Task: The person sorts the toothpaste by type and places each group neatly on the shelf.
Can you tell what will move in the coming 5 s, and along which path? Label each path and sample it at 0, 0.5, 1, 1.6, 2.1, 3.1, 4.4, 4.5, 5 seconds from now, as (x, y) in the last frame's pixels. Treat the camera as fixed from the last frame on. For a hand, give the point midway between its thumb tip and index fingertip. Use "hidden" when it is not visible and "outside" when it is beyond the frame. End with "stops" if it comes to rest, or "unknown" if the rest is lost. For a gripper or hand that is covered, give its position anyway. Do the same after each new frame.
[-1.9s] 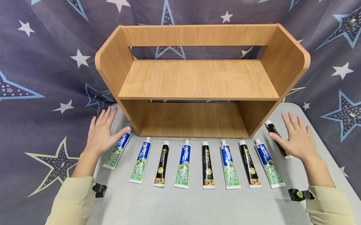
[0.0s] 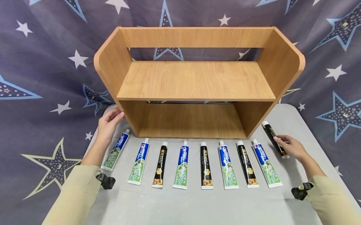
black toothpaste tube: (275, 139) (276, 140) (274, 140) (274, 141) (273, 141) (273, 146) (271, 153) (271, 152) (272, 150)
right hand: (271, 137) (272, 138) (271, 138) (269, 139) (268, 139) (268, 144) (265, 151) (265, 151) (266, 147)

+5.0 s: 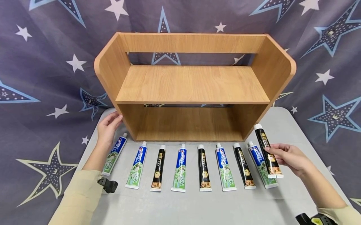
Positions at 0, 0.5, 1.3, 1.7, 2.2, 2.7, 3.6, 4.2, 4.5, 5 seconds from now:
black toothpaste tube: (268, 151) (267, 147) (266, 142) (264, 137) (262, 127) (260, 110) (252, 86) (247, 78) (246, 81) (245, 82)
right hand: (262, 148) (262, 145) (261, 140) (260, 136) (257, 125) (255, 108) (245, 86) (240, 77) (242, 78) (241, 80)

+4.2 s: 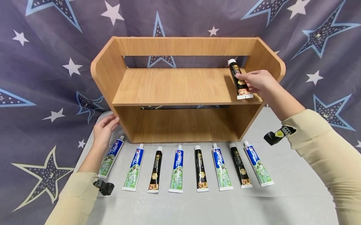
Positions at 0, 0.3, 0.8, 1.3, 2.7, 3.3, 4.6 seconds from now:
right hand: (233, 78) (235, 79) (234, 81) (234, 81) (233, 81) (233, 81) (241, 91)

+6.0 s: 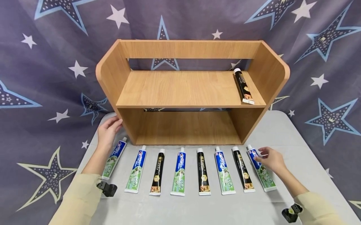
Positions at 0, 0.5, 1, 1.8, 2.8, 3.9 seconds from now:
blue and green toothpaste tube: (261, 168) (261, 168) (260, 168) (259, 168) (255, 163) (239, 154)
right hand: (253, 155) (254, 160) (253, 162) (252, 163) (248, 157) (231, 149)

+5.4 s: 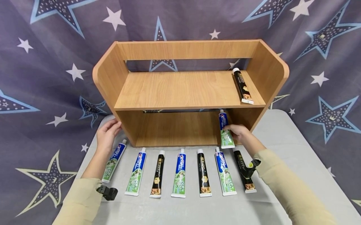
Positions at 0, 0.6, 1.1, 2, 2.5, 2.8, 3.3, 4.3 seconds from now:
right hand: (220, 130) (221, 123) (220, 124) (221, 126) (221, 125) (221, 129) (228, 140) (238, 161)

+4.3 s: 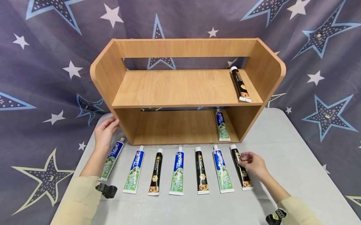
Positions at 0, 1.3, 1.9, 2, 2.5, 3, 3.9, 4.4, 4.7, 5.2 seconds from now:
black toothpaste tube: (241, 167) (239, 167) (238, 165) (239, 164) (235, 162) (231, 158) (231, 149) (232, 140) (233, 134) (233, 123)
right hand: (235, 159) (233, 163) (232, 161) (231, 160) (226, 157) (223, 154) (223, 143) (224, 134) (226, 127) (225, 115)

